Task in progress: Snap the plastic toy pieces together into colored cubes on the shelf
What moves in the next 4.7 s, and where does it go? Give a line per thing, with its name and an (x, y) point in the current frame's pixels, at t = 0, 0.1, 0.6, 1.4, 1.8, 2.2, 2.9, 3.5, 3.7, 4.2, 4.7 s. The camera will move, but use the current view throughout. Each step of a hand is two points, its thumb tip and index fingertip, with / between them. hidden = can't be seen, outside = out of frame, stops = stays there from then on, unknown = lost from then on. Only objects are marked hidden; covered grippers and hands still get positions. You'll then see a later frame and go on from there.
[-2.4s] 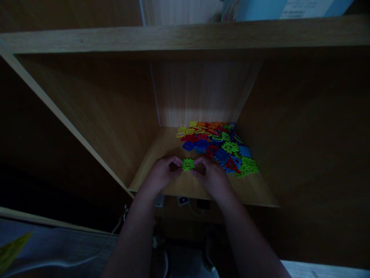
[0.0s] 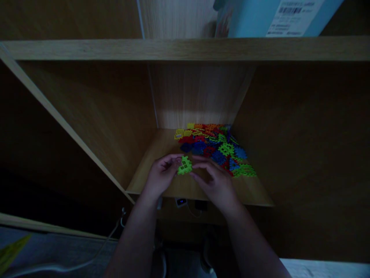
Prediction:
left hand: (182, 159)/(184, 157) (183, 160)/(185, 158) (178, 160)/(177, 153) (179, 171)/(181, 165) (178, 170)/(181, 166) (179, 170)/(181, 166) (179, 168)/(180, 165) stops
right hand: (193, 173)/(192, 170) (191, 175)/(192, 171) (193, 169)/(201, 166) (191, 170)/(195, 166) (191, 171)/(194, 166) (191, 171)/(193, 164) (220, 165)/(219, 159) (242, 178)/(241, 174) (240, 177)/(236, 175) (239, 172)/(235, 178) (238, 174)/(233, 176)

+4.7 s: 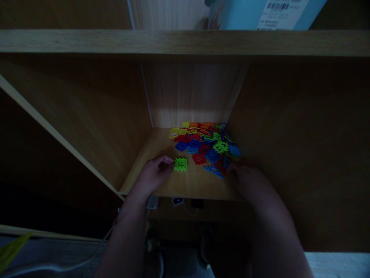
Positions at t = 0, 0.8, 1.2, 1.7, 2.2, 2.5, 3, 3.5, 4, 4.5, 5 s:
green square toy piece: hidden (223, 165) (225, 162) (225, 157) (223, 155) (221, 149) (177, 162) (176, 161) (182, 161) stops
left hand: (174, 166)/(174, 165) (173, 165)/(174, 165) (173, 165)/(174, 165) (173, 164)/(174, 164) (173, 164)/(175, 165) (173, 162)/(173, 163) (172, 162)/(172, 157) (174, 164)/(171, 157) (171, 165)/(172, 159) (175, 169)/(176, 164) (175, 169)/(176, 164)
right hand: (232, 172)/(227, 174) (226, 161)/(221, 161) (229, 169)/(224, 169) (225, 163)/(223, 164) (229, 156)/(226, 155) (227, 155)/(224, 154) (185, 174)/(175, 175) (184, 170)/(183, 167) (188, 166)/(191, 162) (186, 167)/(188, 163) (186, 167)/(188, 163)

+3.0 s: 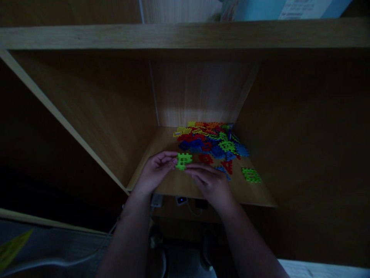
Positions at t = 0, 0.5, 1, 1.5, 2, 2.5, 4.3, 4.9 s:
green square toy piece: (251, 175) (251, 175) (251, 175) (251, 175) (251, 175) (251, 175) (239, 172) (242, 165)
left hand: (179, 160)/(178, 155) (181, 162)/(178, 156) (177, 164)/(178, 158) (181, 168)/(182, 163) (181, 168)/(182, 163) (181, 168)/(182, 162) (179, 165)/(180, 162) (179, 164)/(181, 162)
right hand: (192, 174)/(182, 174) (190, 169)/(190, 167) (195, 165)/(198, 162) (193, 166)/(195, 163) (192, 167)/(194, 162) (192, 168)/(194, 162) (246, 178)/(241, 180) (243, 171)/(246, 177)

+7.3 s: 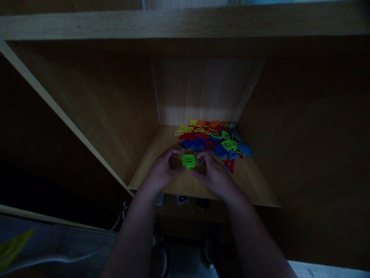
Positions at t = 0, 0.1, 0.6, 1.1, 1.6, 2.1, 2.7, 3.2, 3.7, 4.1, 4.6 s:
left hand: (184, 168)/(182, 154) (185, 169)/(183, 153) (187, 169)/(186, 154) stops
right hand: (193, 171)/(197, 161) (193, 171)/(197, 159) (193, 168)/(195, 157) (194, 171)/(196, 160) (193, 173)/(195, 160) (193, 171)/(195, 160) (193, 171)/(195, 160) (193, 171)/(194, 159) (193, 171)/(195, 159) (193, 171)/(195, 159) (222, 152)/(220, 150)

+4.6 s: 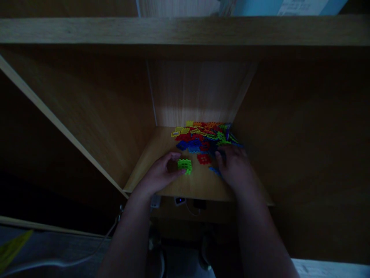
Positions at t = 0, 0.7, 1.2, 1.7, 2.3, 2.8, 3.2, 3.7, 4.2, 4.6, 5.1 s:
green square toy piece: (224, 144) (223, 143) (221, 143) (219, 142) (214, 145) (214, 142) (199, 150) (177, 167) (182, 161) (183, 162) (186, 160)
left hand: (185, 171)/(182, 158) (183, 166)/(182, 159) (183, 166)/(182, 159) (183, 166)/(182, 160) (183, 166)/(182, 160) (183, 166)/(182, 160) (170, 152)/(174, 153) (172, 161)/(173, 156) (177, 162)/(177, 158) (179, 163)/(178, 160) (180, 164)/(177, 152)
right hand: (217, 153)/(216, 151) (219, 155)/(222, 148) (214, 159)/(217, 151) (215, 160)/(217, 150) (214, 158)/(211, 152) (214, 156)/(212, 149) (209, 165)/(200, 157) (188, 176)/(177, 167) (188, 171)/(195, 166) (187, 172)/(193, 166) (191, 168)/(197, 162)

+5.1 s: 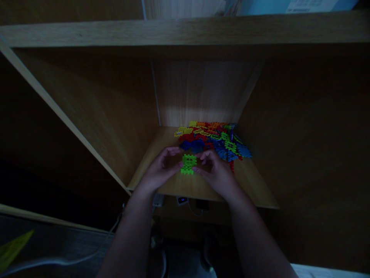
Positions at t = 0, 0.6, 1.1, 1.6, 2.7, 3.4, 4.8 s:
green square toy piece: (230, 146) (230, 146) (230, 146) (230, 146) (229, 145) (210, 159) (185, 162)
left hand: (183, 163)/(180, 151) (185, 173)/(185, 154) (185, 173)/(185, 156) (185, 173)/(185, 156) (187, 173)/(185, 156) (181, 157)/(182, 155) (184, 164)/(183, 153)
right hand: (194, 167)/(201, 162) (192, 170)/(198, 163) (193, 170)/(197, 162) (193, 170)/(196, 162) (220, 156)/(222, 152) (211, 159)/(217, 154) (189, 171)/(192, 161)

